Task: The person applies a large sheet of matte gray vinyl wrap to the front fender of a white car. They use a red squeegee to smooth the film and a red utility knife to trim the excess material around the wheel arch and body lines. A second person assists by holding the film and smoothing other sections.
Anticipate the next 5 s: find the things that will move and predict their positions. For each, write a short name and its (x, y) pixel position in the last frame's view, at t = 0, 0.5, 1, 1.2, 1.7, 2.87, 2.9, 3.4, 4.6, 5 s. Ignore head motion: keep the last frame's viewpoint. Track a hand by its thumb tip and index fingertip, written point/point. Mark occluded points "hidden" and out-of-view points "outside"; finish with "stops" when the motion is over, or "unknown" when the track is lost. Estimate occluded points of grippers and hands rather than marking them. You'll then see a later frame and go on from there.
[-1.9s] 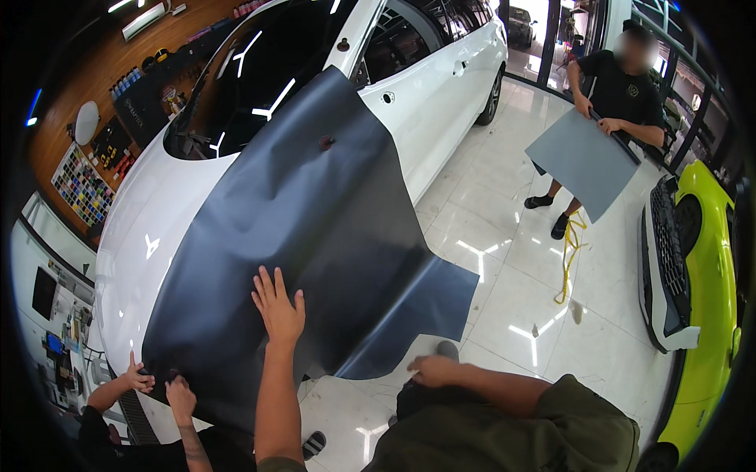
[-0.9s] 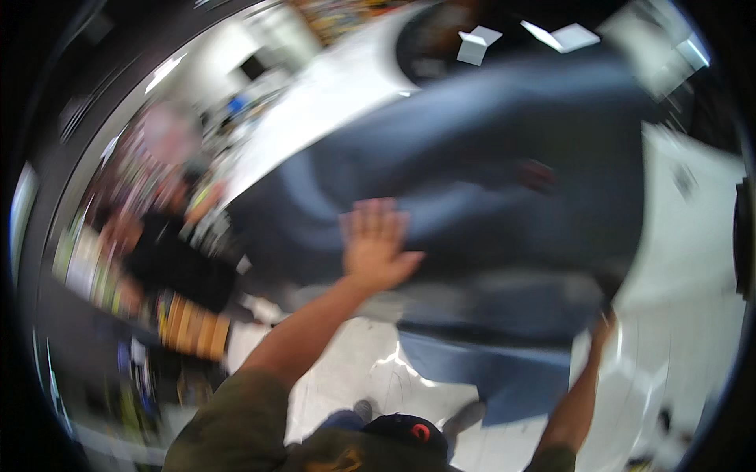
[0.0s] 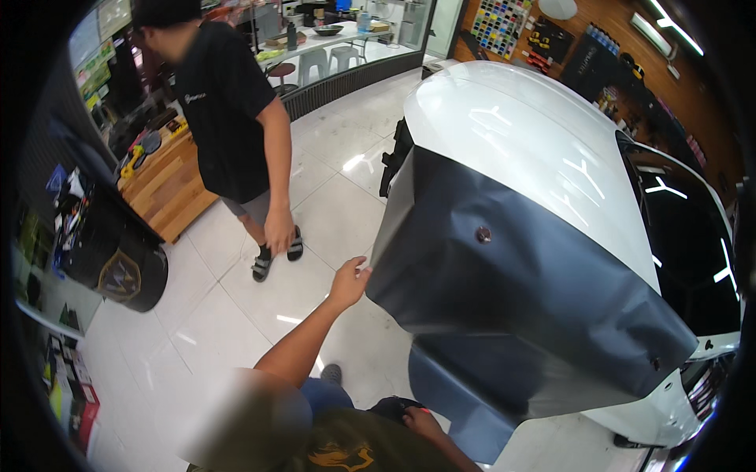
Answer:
large matte gray vinyl sheet: (520, 295) (509, 297) (482, 357) (418, 370) (455, 329) (503, 296) (500, 294) (486, 305) (449, 347) (491, 328)
orange-red vinyl cutter: (423, 412) (390, 341) (326, 302) (324, 292) (319, 266) (358, 284) (361, 280) (319, 227) (379, 217) (378, 127)
left hand: (368, 265)/(362, 256) (397, 166)/(397, 148) (362, 165)/(378, 156) (340, 154)/(354, 147) (368, 147)/(372, 146) (374, 140)/(376, 140) (374, 140)/(376, 140) (364, 144)/(364, 144) (343, 167)/(350, 163) (370, 147)/(375, 145)
right hand: (403, 417)/(406, 410) (373, 353)/(378, 350) (320, 309)/(330, 299) (312, 314)/(324, 311) (317, 269)/(334, 270) (351, 289)/(361, 294) (353, 285)/(363, 290) (320, 232)/(339, 230) (366, 209)/(377, 209) (371, 147)/(385, 135)

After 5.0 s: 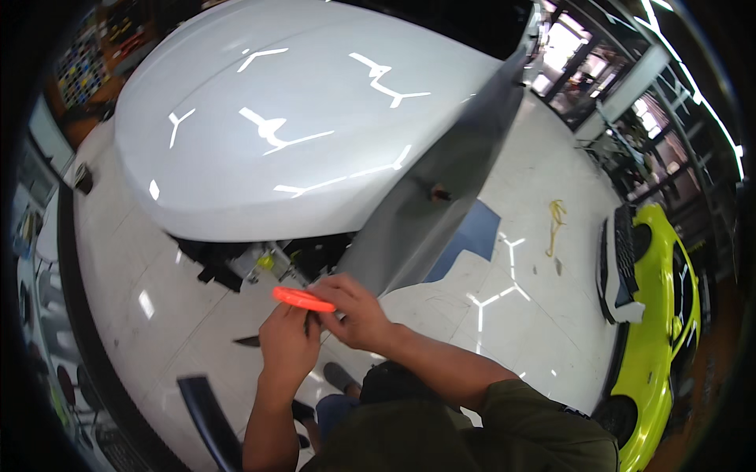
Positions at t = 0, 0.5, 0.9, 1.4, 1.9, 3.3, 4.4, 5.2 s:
large matte gray vinyl sheet: (437, 206) (365, 279) (351, 282) (356, 251) (361, 235) (427, 174) (354, 235) (390, 216)
orange-red vinyl cutter: (304, 300) (399, 329) (387, 330) (392, 274) (375, 281) (345, 297) (410, 292) (393, 280)
left hand: (319, 315)/(317, 307) (369, 344)/(362, 331) (355, 342)/(351, 328) (348, 301)/(339, 276) (342, 287)/(340, 269) (333, 289)/(331, 277) (345, 303)/(343, 290) (311, 377)/(296, 376)
right hand: (320, 313)/(311, 288) (384, 335)/(386, 314) (371, 338)/(374, 311) (377, 281)/(379, 258) (368, 285)/(359, 265) (351, 298)/(344, 270) (407, 291)/(405, 283) (404, 280)/(400, 271)

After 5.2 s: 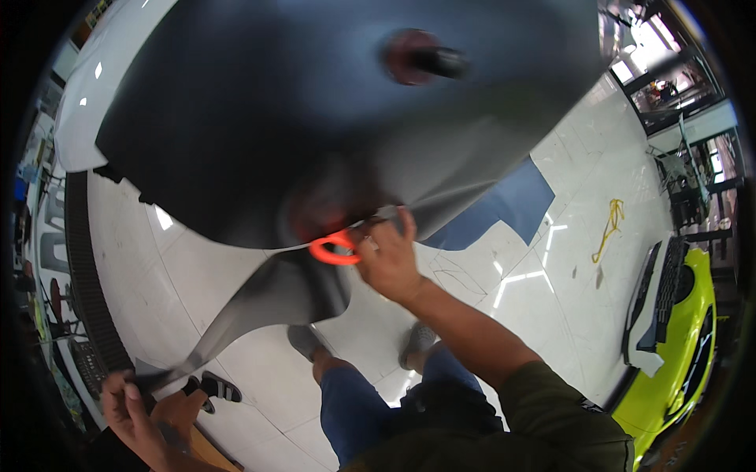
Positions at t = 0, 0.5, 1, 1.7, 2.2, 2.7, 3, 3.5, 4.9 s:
large matte gray vinyl sheet: (354, 130) (410, 152) (439, 156) (384, 201) (382, 237) (399, 237) (381, 167) (405, 152) (440, 146)
orange-red vinyl cutter: (338, 247) (305, 206) (314, 197) (384, 229) (549, 322) (452, 284) (344, 224) (378, 202) (395, 199)
left hand: (128, 385)/(123, 372) (296, 229)/(301, 209) (334, 227)/(341, 212) (373, 273)/(375, 245) (379, 288)/(375, 270) (379, 291)/(377, 262) (342, 256)/(347, 240) (313, 236)/(319, 207) (360, 204)/(348, 204)
right hand: (359, 250)/(354, 234) (349, 231)/(346, 220) (460, 167)/(487, 151) (458, 175)/(487, 158) (474, 173)/(495, 159) (459, 211)/(478, 197) (363, 240)/(360, 232) (404, 221)/(402, 210) (432, 209)/(432, 204)

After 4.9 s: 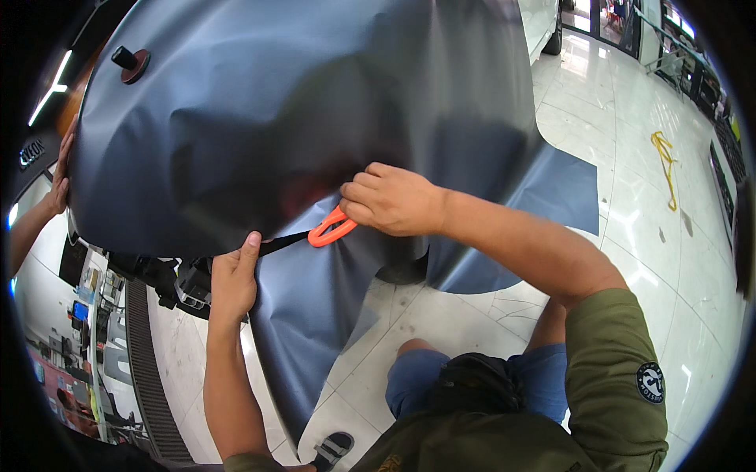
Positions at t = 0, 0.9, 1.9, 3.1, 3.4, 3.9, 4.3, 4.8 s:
large matte gray vinyl sheet: (331, 136) (344, 129) (366, 100) (401, 79) (398, 84) (384, 52) (395, 41) (396, 28)
orange-red vinyl cutter: (333, 227) (397, 147) (436, 88) (459, 59) (484, 37) stops
left hand: (254, 230)/(267, 246) (326, 290)/(320, 291) (374, 221)/(373, 241) (375, 178)/(372, 185) (373, 179)/(370, 187) (414, 166)/(386, 155) (444, 81)/(431, 77) outside
right hand: (363, 213)/(358, 205) (401, 140)/(380, 131) (428, 97)/(417, 90) (442, 72)/(441, 67) (473, 52)/(470, 43) (489, 64)/(492, 43) (488, 72)/(490, 50) (496, 79)/(499, 55)

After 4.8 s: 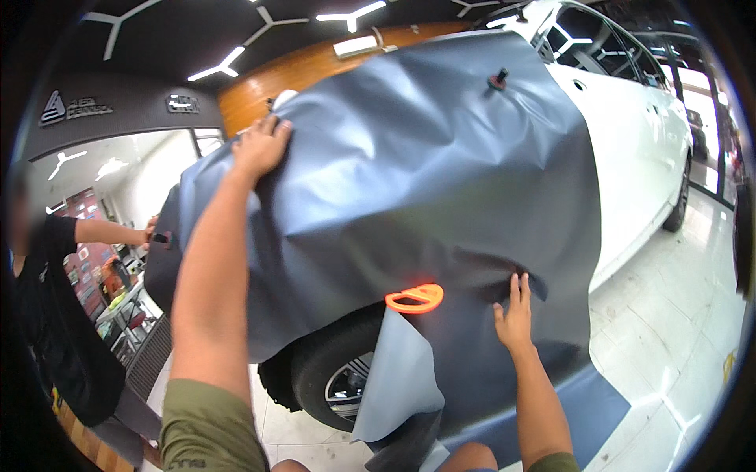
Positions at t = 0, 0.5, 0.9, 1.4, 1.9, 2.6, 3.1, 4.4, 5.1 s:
large matte gray vinyl sheet: (402, 224) (402, 224) (442, 248) (448, 254) (437, 250) (340, 287) (432, 249) (457, 315) (534, 272)
orange-red vinyl cutter: (415, 299) (415, 299) (415, 299) (408, 296) (500, 286) (552, 291) (513, 299) (536, 348) (516, 348)
left hand: (289, 125)/(270, 114) (271, 227)/(270, 199) (388, 348)/(364, 319) (358, 330)/(359, 315) (359, 344)/(360, 330) (466, 452)/(477, 431) (345, 388)/(339, 374) outside outside
right hand: (498, 306)/(516, 275) (503, 293)/(519, 271) (434, 329)/(440, 293) (421, 295)/(424, 290) (504, 294)/(507, 284) (532, 312)/(536, 305) (512, 308)/(517, 306) (532, 351)/(536, 350) (518, 353)/(517, 343)

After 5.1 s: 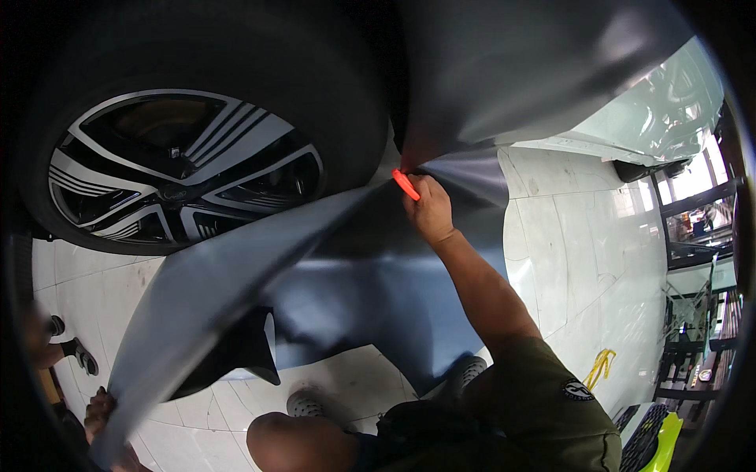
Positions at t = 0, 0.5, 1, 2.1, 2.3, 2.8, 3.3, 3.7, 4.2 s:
large matte gray vinyl sheet: (508, 77) (461, 92) (371, 83) (408, 92) (405, 86) (260, 26) stops
orange-red vinyl cutter: (405, 185) (399, 195) (390, 223) (402, 247) (398, 247) (504, 249) (575, 417) hidden outside
gray vinyl offcut: hidden hidden hidden hidden hidden (411, 322) outside hidden hidden
left hand: (97, 421)/(98, 407) (69, 390)/(68, 380) unknown
right hand: (406, 193)/(411, 176) (421, 204)/(421, 197) (416, 224)/(415, 216) (429, 243)/(429, 236) (436, 232)/(432, 223) (515, 264)/(504, 255) (588, 425)/(565, 425) unknown

